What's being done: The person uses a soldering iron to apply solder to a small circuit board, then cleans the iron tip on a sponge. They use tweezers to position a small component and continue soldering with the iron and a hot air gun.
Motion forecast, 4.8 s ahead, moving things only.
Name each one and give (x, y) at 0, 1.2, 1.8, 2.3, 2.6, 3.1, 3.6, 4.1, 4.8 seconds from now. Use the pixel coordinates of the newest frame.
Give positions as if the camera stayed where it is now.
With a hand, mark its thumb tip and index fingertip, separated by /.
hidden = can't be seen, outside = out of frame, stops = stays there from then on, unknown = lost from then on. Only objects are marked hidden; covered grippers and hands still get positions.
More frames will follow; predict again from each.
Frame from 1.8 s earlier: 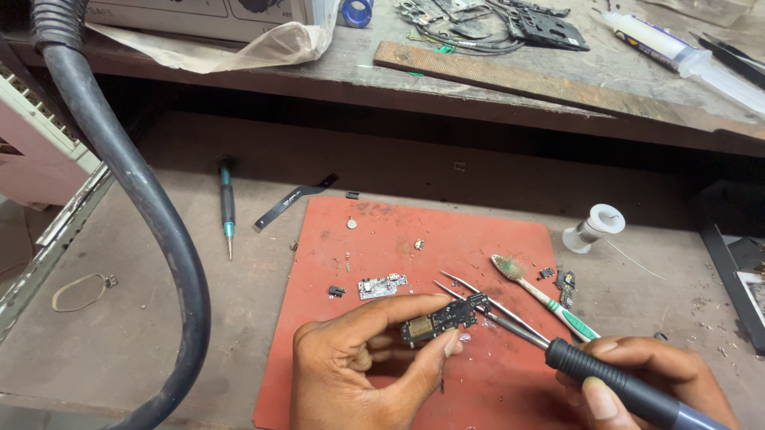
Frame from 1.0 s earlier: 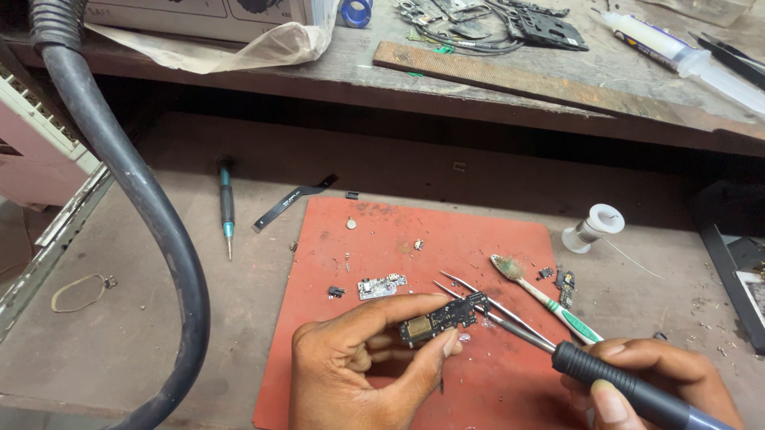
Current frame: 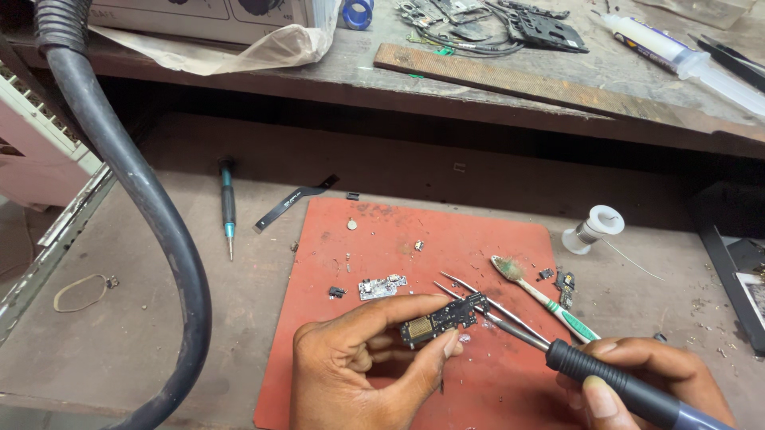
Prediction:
small black circuit board: (443, 320) (458, 332) (471, 346) (477, 353) (479, 354) (495, 338) (493, 339) (493, 342) (486, 350)
blue and black soldering iron: (633, 392) (632, 370) (610, 374) (605, 375) (604, 374) (622, 368) (619, 366) stops
left hand: (447, 343)/(447, 304) (458, 355)/(459, 313) (469, 372)/(472, 325) (472, 376)/(475, 331) (476, 376)/(478, 328) (468, 360)/(454, 310) (449, 341)/(452, 322) (445, 342)/(454, 314) (475, 375)/(469, 315)
right hand: (595, 374)/(617, 358) (597, 360)/(618, 319) (545, 362)/(596, 313) (543, 362)/(595, 314) (548, 363)/(599, 314) (566, 358)/(611, 307) (574, 350)/(607, 303) (566, 350)/(604, 302) (562, 353)/(603, 303)

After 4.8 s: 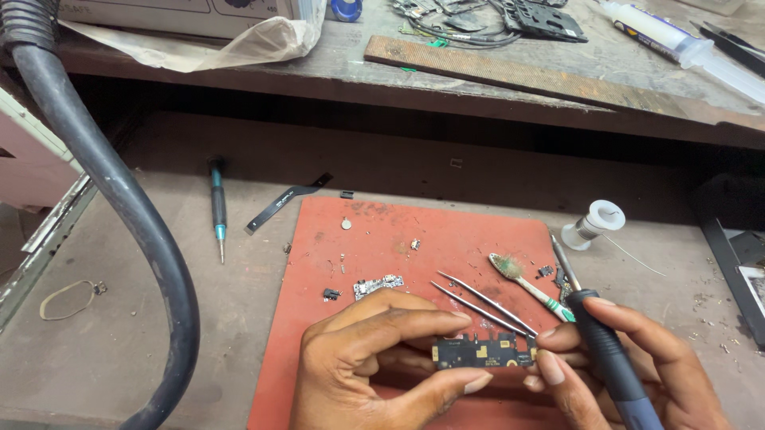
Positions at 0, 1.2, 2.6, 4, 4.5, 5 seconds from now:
small black circuit board: (483, 352) (476, 357) (455, 359) stops
blue and black soldering iron: (613, 364) (607, 367) (656, 415) (633, 417) stops
left hand: (472, 380)/(465, 318) (473, 384)/(484, 330) (468, 371)/(466, 332) (469, 376)/(467, 340) stops
right hand: (561, 352)/(602, 302) (547, 360)/(594, 302) (630, 385)/(618, 367) (593, 384)/(602, 369) stops

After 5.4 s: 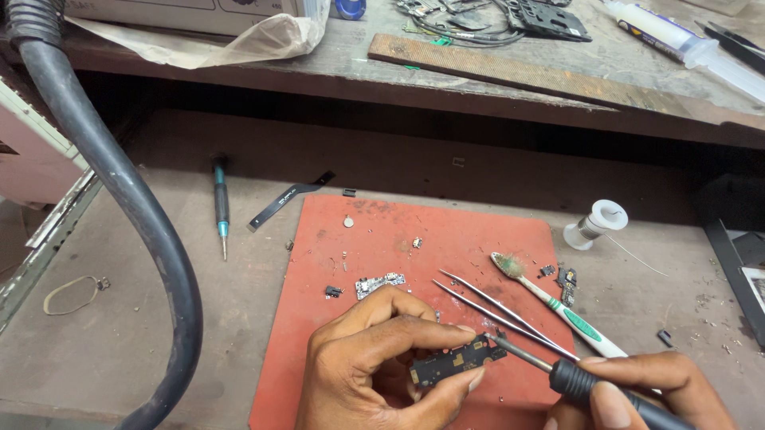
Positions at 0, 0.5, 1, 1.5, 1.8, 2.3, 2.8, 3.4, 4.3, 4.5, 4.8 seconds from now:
blue and black soldering iron: (637, 412) (653, 409) (629, 419) (575, 401) (569, 390) (662, 396) (655, 389) (660, 395) stops
right hand: (604, 378)/(604, 371) (627, 375)/(613, 372) (598, 395)/(612, 368) (574, 414)/(578, 402) (571, 415)/(573, 398) (635, 373)/(619, 355) (628, 357)/(609, 350) (638, 365)/(616, 353) (641, 375)/(618, 355) stops

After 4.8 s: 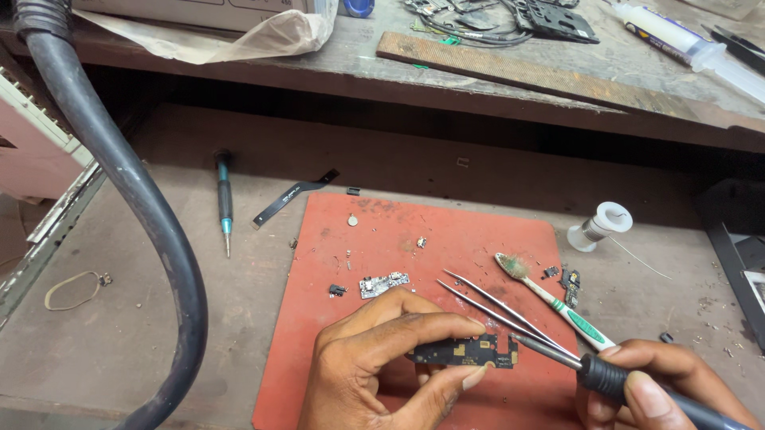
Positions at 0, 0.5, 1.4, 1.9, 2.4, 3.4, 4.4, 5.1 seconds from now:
small black circuit board: (464, 351) (461, 351) (459, 348) (459, 348) (458, 349) (458, 348) (407, 299) (404, 317)
left hand: (470, 371)/(482, 326) (469, 369)/(479, 326) (466, 367)/(475, 325) (467, 368)/(476, 325) (468, 369)/(476, 324) (469, 370)/(474, 325) (415, 314)/(417, 278) (402, 341)/(408, 285)
right hand: (643, 377)/(623, 359) (641, 378)/(621, 359) (635, 384)/(626, 363) (630, 382)/(625, 362) (623, 386)/(622, 362) (629, 383)/(622, 365) (638, 381)/(632, 359) (639, 380)/(635, 357)

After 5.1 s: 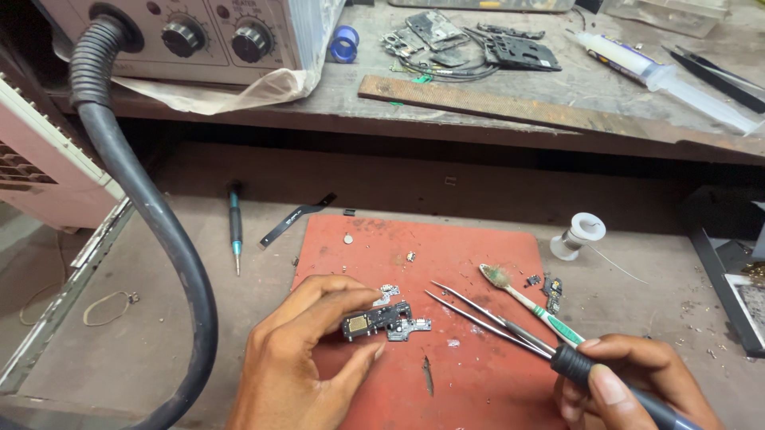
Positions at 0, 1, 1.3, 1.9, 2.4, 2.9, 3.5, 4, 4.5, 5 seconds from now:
small black circuit board: (377, 320) (483, 329) (475, 313) (497, 259) (498, 217) (494, 201) (460, 163) (466, 154) (475, 150) (481, 148)
blue and black soldering iron: (630, 397) (664, 381) (646, 365) (645, 324) (637, 290) (639, 257) outside (742, 110) (667, 119) (674, 105)
left hand: (376, 341)/(379, 293) (458, 367)/(472, 301) (457, 341)/(476, 263) (486, 266)/(454, 210) (501, 263)/(486, 233) (482, 237)/(481, 195) (441, 197)/(450, 167) (445, 183)/(457, 158) (456, 173)/(468, 151) (462, 171)/(474, 150)
right hand: (602, 373)/(600, 353) (552, 365)/(580, 295) (532, 363)/(558, 287) (529, 320)/(556, 254) (524, 282)/(560, 214) (534, 247)/(567, 189) (659, 154)/(640, 129) (619, 132)/(624, 77) (579, 128)/(579, 74) (594, 107)/(594, 57)

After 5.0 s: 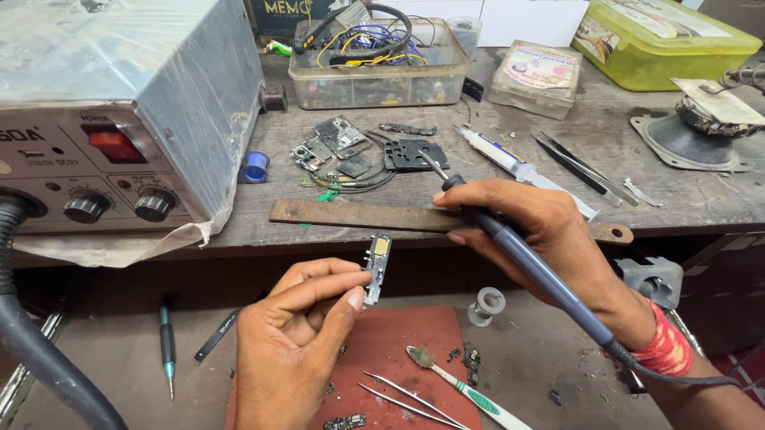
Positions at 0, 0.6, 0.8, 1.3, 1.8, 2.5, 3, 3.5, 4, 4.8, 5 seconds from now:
small black circuit board: (377, 268) (377, 262) (379, 259) (387, 255) (387, 242) (390, 242) (390, 243) (394, 235) stops
blue and black soldering iron: (507, 239) (506, 235) (505, 231) (513, 221) (504, 229) (498, 229) (496, 229) (549, 306) (625, 368) (756, 402) outside
left hand: (358, 298)/(367, 277) (366, 303)/(365, 268) (366, 303)/(366, 267) (373, 292)/(372, 259) (375, 273)/(365, 244) (372, 260)/(370, 247) (367, 301)/(362, 250) (366, 327)/(371, 316) (379, 350)/(380, 367) (562, 425)/(559, 410) outside/(592, 397)
right hand: (455, 237)/(446, 201) (454, 237)/(445, 196) (453, 235)/(444, 194) (455, 230)/(449, 184) (448, 237)/(440, 192) (442, 238)/(436, 195) (441, 240)/(432, 198) (487, 304)/(469, 265) (564, 342)/(541, 332) (711, 364)/(690, 361) (764, 365)/(754, 363)

